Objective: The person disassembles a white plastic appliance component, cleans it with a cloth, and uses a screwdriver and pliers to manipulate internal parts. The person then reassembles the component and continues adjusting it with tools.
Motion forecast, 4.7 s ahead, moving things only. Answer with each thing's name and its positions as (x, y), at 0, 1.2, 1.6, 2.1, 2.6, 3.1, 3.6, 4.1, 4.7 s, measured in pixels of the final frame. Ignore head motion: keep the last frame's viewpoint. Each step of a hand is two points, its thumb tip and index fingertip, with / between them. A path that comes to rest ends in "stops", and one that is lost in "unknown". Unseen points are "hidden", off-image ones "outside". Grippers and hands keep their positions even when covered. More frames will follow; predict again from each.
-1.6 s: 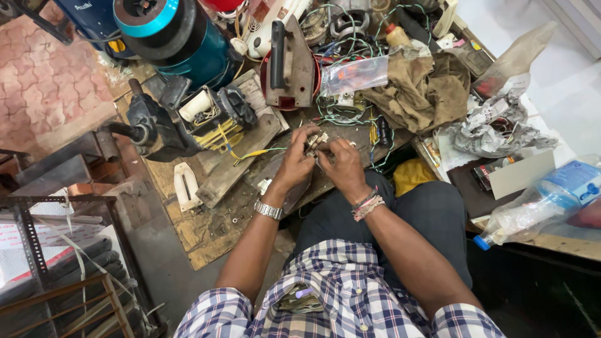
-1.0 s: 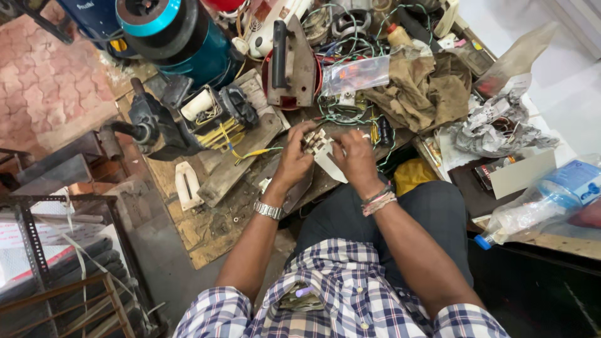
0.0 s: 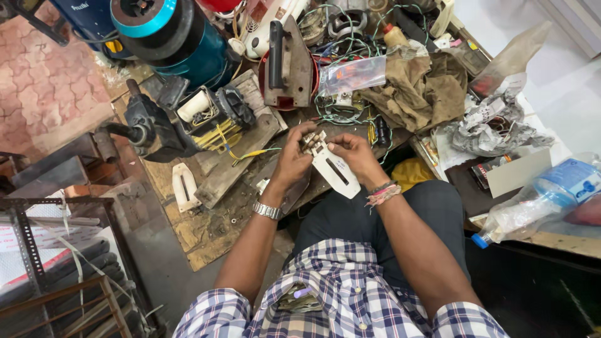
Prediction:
white slotted plate with metal terminal block: (330, 166) (332, 175) (331, 167) (321, 159) (320, 157) (319, 158) (322, 162) (304, 169) (311, 168)
left hand: (309, 156)/(314, 129) (311, 157)/(322, 129) (322, 152)/(317, 129) (312, 154)/(316, 128) (313, 156)/(316, 128) (311, 154)/(314, 126) (308, 158)/(306, 130) (293, 160)/(284, 135) (294, 153)/(285, 131)
right hand: (329, 146)/(327, 143) (329, 151)/(326, 155) (328, 144)/(334, 143) (324, 147)/(329, 145) (324, 146)/(327, 143) (321, 145)/(326, 143) (337, 147)/(342, 138) (362, 146)/(365, 134) (357, 148)/(359, 133)

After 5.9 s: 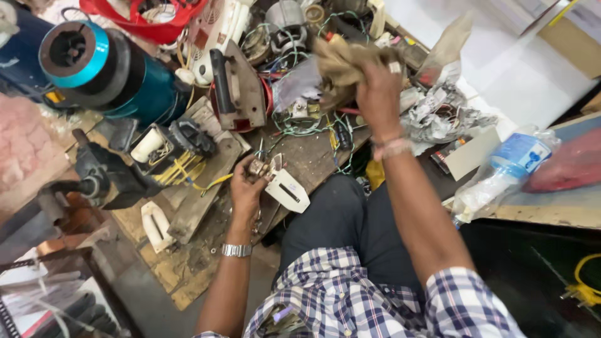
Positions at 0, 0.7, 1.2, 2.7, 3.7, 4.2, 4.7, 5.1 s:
white slotted plate with metal terminal block: (282, 185) (284, 172) (267, 169) (260, 164) stops
red-handled pliers: (350, 111) (332, 102) (318, 121) (283, 158) (286, 158) (286, 158) (290, 160) (282, 158)
brown cloth rag: (349, 68) (306, 68) stops
clear plastic zip bag: (297, 86) (263, 70) stops
left hand: (268, 178)/(255, 158) (261, 164)/(250, 145) (250, 159)/(241, 144) (252, 154)/(239, 135) (254, 152)/(238, 130) (255, 153)/(240, 130) (256, 152)/(243, 130) (253, 151)/(236, 127)
right hand: (364, 76)/(355, 61) (343, 112)/(345, 102) (317, 144)/(327, 120) (314, 178)/(292, 160) (316, 189)/(291, 161) (310, 186)/(289, 160) (316, 187)/(294, 164) (313, 180)/(292, 160)

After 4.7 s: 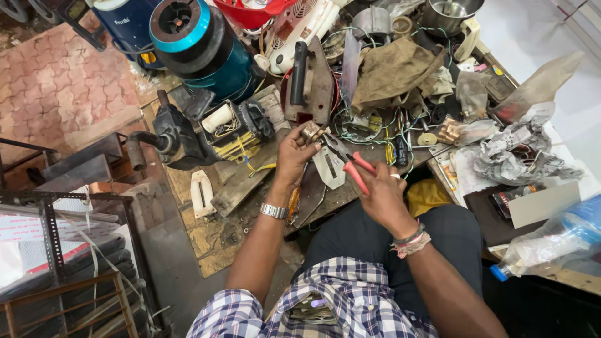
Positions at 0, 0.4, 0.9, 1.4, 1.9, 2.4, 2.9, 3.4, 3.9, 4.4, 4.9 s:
white slotted plate with metal terminal block: (325, 160) (322, 157) (322, 157) (324, 158) (324, 158) (327, 157) (334, 157) (333, 165) (325, 154) (330, 152) (344, 164)
red-handled pliers: (349, 161) (344, 156) (344, 158) (344, 166) (345, 158) (347, 165) (359, 149) (354, 165) (356, 153) (372, 150) (375, 147)
right hand: (368, 194)/(352, 166) (369, 186)/(354, 161) (370, 187)/(355, 160) (362, 201)/(347, 168) (371, 189)/(356, 163) (364, 200)/(352, 167) (350, 170)/(350, 157) (343, 179)/(341, 168) (373, 187)/(361, 155) (360, 173)/(362, 162) (362, 171)/(366, 172)

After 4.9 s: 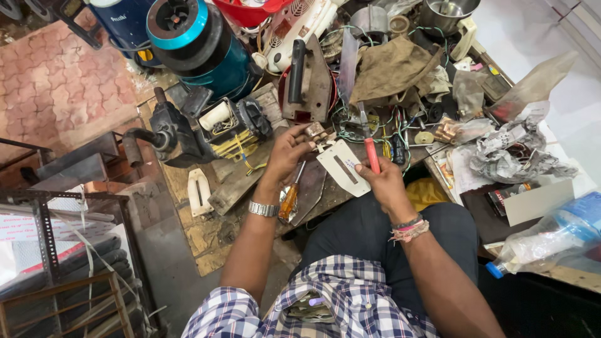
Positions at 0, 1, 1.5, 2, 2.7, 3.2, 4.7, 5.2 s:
white slotted plate with metal terminal block: (338, 161) (319, 144) (321, 140) (325, 142) (323, 140) (326, 142) (315, 137) (332, 154)
red-handled pliers: (369, 145) (342, 157) (339, 155) (340, 164) (341, 155) (343, 165) (363, 155) (361, 157)
left hand: (313, 145)/(314, 123) (307, 138)/(294, 111) (308, 138)/(299, 110) (312, 140)/(300, 113) (309, 138)/(299, 110) (314, 139)/(301, 112) (301, 134)/(285, 110) (319, 150)/(309, 128)
right hand: (356, 168)/(361, 169) (359, 189)/(346, 159) (362, 185)/(349, 161) (352, 197)/(341, 163) (364, 182)/(350, 157) (353, 199)/(344, 166) (376, 187)/(369, 156) (360, 169)/(361, 156)

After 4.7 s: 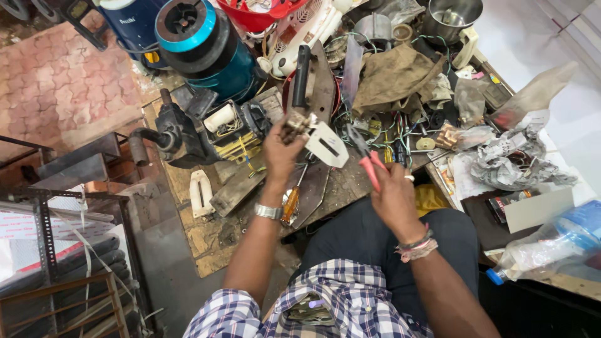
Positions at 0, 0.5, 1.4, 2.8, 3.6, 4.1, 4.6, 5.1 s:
white slotted plate with metal terminal block: (320, 140) (336, 157) (345, 149) (341, 152) (337, 156) (339, 155) (340, 155) (344, 152)
left hand: (306, 137)/(291, 113) (324, 153)/(314, 131) (346, 161)/(336, 133) (341, 166)/(331, 136) (341, 168)/(331, 141) stops
right hand: (379, 191)/(373, 160) (363, 173)/(365, 160) (352, 158)/(356, 154) (347, 162)/(350, 156) (346, 166)/(346, 159) (348, 165)/(350, 160) stops

